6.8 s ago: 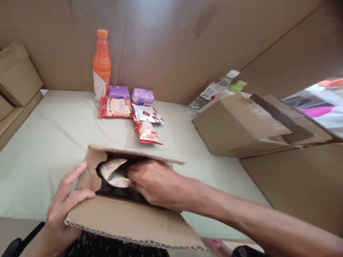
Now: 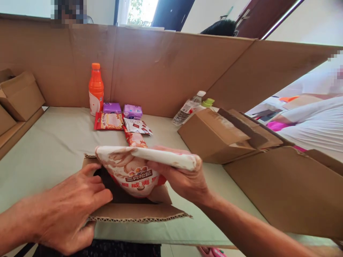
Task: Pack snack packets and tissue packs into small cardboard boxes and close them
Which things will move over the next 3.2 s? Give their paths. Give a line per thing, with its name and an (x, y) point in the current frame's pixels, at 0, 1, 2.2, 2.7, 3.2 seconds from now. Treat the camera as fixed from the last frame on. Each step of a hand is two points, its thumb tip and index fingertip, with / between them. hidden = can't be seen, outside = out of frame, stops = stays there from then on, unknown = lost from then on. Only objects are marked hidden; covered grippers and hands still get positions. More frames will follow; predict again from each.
larger brown cardboard box: hidden (130, 193) (122, 183) (129, 184) (198, 154)
white and orange nut pouch: (140, 170) (112, 186) (122, 186) stops
right hand: (147, 162)/(139, 162) (124, 183)/(122, 185) (173, 180)/(165, 185) (194, 179)/(174, 169) (197, 176)/(186, 170)

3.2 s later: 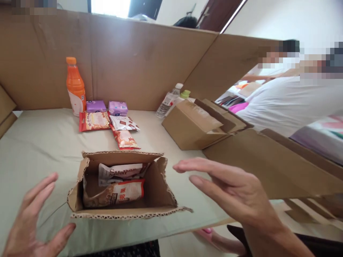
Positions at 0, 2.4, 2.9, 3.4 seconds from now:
small brown cardboard box: outside outside outside (82, 166)
left hand: (64, 213)/(53, 183) (60, 165)/(64, 155) unknown

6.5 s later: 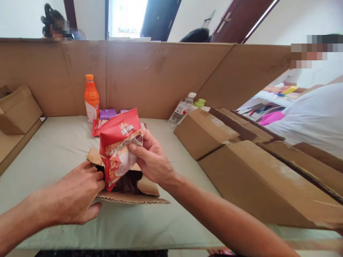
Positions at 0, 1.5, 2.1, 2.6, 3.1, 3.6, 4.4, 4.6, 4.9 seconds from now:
small brown cardboard box: (126, 186) (125, 184) (122, 179) (116, 176) (112, 178) (134, 167) (184, 133) (183, 136) (183, 136)
red snack packet: (121, 148) (106, 173) (120, 175) hidden hidden hidden hidden hidden hidden
left hand: (99, 201)/(102, 194) (82, 187)/(89, 190) (87, 186)/(93, 166) (90, 175)/(97, 161) (79, 189)/(88, 172) (117, 163)/(129, 152) (184, 133)/(183, 125) (158, 156)/(162, 145) (109, 156)/(113, 152)
right hand: (128, 145)/(133, 141) (116, 172)/(109, 167) (155, 178)/(145, 172) (151, 185)/(141, 163) (141, 196)/(139, 167) (165, 189)/(170, 165) (190, 142)/(206, 131) (187, 158)/(195, 147) (153, 152)/(148, 143)

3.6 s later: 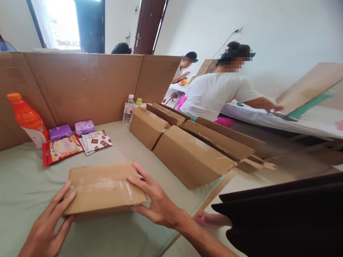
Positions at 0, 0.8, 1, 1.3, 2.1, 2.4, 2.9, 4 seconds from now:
small brown cardboard box: (105, 188) (138, 134) (138, 136) stops
small brown cardboard box: outside outside outside outside outside outside outside (55, 225)
white Super Meal packet: (98, 141) (98, 141) (98, 141) (98, 141) (98, 164) (96, 161) (93, 162) (99, 165)
white Super Meal packet: hidden hidden (88, 149) (88, 149) (85, 174) (83, 170) (78, 174) (95, 177)
left hand: (75, 203)/(85, 185) (135, 137)/(133, 129) (122, 166)/(123, 154) (72, 190)/(77, 181) (68, 198)/(71, 191) (40, 198)/(36, 190) outside outside
right hand: (133, 208)/(129, 180) (142, 144)/(148, 131) (144, 159)/(146, 147) (118, 162)/(111, 155) (107, 168)/(99, 165) (103, 166)/(99, 165) (101, 171)/(95, 164) (109, 175)/(103, 169)

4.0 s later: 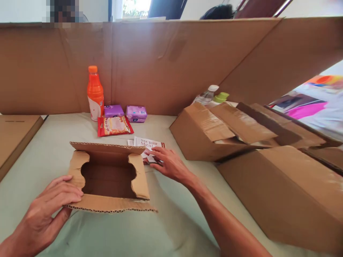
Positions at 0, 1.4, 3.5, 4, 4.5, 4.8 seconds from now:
small brown cardboard box: (109, 178) (109, 164) (102, 163) (104, 165) (98, 169) (96, 167)
red and yellow snack packet: (115, 126) (155, 60) (96, 163) stops
white Super Meal packet: (148, 148) (151, 146) (146, 146) (164, 115) (99, 177) (97, 175)
left hand: (68, 202)/(84, 202) (87, 210)/(97, 173) (72, 184)/(79, 187) (75, 183)/(78, 191) (72, 191)/(74, 195) (73, 186)/(77, 188)
right hand: (151, 161)/(146, 153) (155, 82)/(154, 80) (157, 160)/(145, 148) (175, 124)/(167, 126) (111, 168)/(106, 175) (105, 175)/(101, 170)

